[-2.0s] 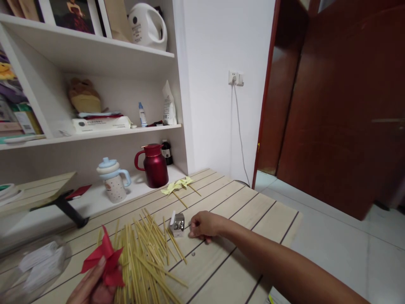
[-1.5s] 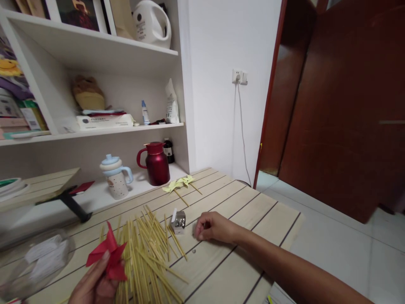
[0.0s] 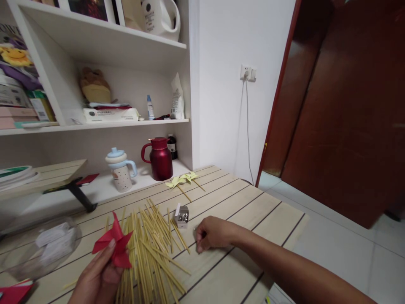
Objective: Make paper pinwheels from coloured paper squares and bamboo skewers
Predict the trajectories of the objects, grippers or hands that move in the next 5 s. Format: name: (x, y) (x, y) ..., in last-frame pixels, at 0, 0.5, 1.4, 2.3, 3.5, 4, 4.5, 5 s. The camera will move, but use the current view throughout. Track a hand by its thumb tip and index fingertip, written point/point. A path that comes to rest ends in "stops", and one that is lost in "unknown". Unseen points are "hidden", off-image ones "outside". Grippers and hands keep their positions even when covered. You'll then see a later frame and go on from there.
red paper pinwheel: (116, 242) (117, 242) (118, 242) (133, 242) (148, 241) (149, 240) (149, 240) (150, 237)
right hand: (200, 256)/(202, 250) (201, 246)/(197, 245) (196, 250)/(193, 254) (163, 229)/(162, 224) (142, 246)/(148, 238) (142, 244)/(147, 239) (145, 243)/(150, 239) (148, 238)/(152, 234)

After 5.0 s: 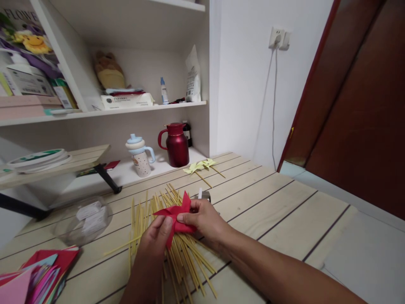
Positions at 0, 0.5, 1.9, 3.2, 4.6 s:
red paper pinwheel: (177, 217) (178, 215) (178, 220) (175, 218) (168, 219)
metal thumbtack: (223, 237) (223, 237) (223, 237) (223, 237) (220, 245)
left hand: (173, 215)/(175, 212) (177, 220)/(172, 219) (177, 222)/(171, 225) (172, 217)/(166, 219) (168, 221)/(162, 223)
right hand: (175, 218)/(178, 215) (176, 218)/(177, 214) (177, 223)/(178, 219) (230, 232)/(224, 231) (222, 246)/(221, 241)

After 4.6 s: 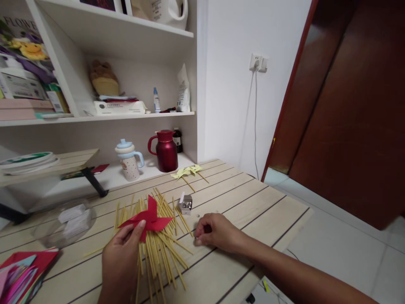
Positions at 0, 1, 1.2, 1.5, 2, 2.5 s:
metal thumbtack: (196, 244) hidden hidden hidden (199, 239) (174, 233)
right hand: (198, 245)/(197, 240) (200, 241)/(195, 244) (201, 239)/(195, 243) (203, 239)/(197, 245) (197, 239)/(199, 239) (171, 231)/(173, 232)

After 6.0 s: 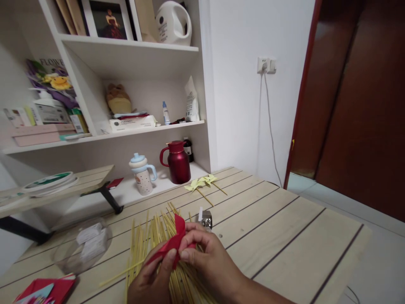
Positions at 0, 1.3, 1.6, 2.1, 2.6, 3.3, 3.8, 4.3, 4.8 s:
red paper pinwheel: (176, 244) (176, 244) (176, 244) (161, 243) (175, 245) (160, 247) (162, 246) (162, 246) (173, 247)
right hand: (180, 257)/(181, 254) (182, 252)/(183, 253) (184, 249)/(184, 252) (183, 250)/(185, 252) (182, 255)/(184, 253) (162, 303)/outside outside (178, 257)/(182, 256) (179, 255)/(184, 256)

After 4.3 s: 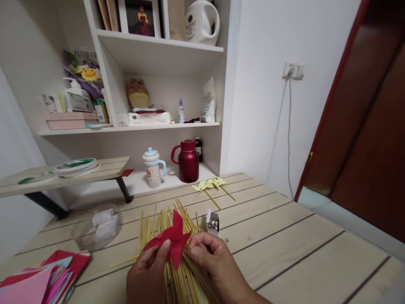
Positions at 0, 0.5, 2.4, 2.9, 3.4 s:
red paper pinwheel: (173, 239) (183, 242) (188, 245) stops
left hand: (174, 242)/(169, 246) (180, 243)/(178, 245) unknown
right hand: (190, 252)/(193, 252) (191, 251)/(195, 253) (192, 245)/(189, 249) (194, 244)/(192, 249) (195, 247)/(195, 251)

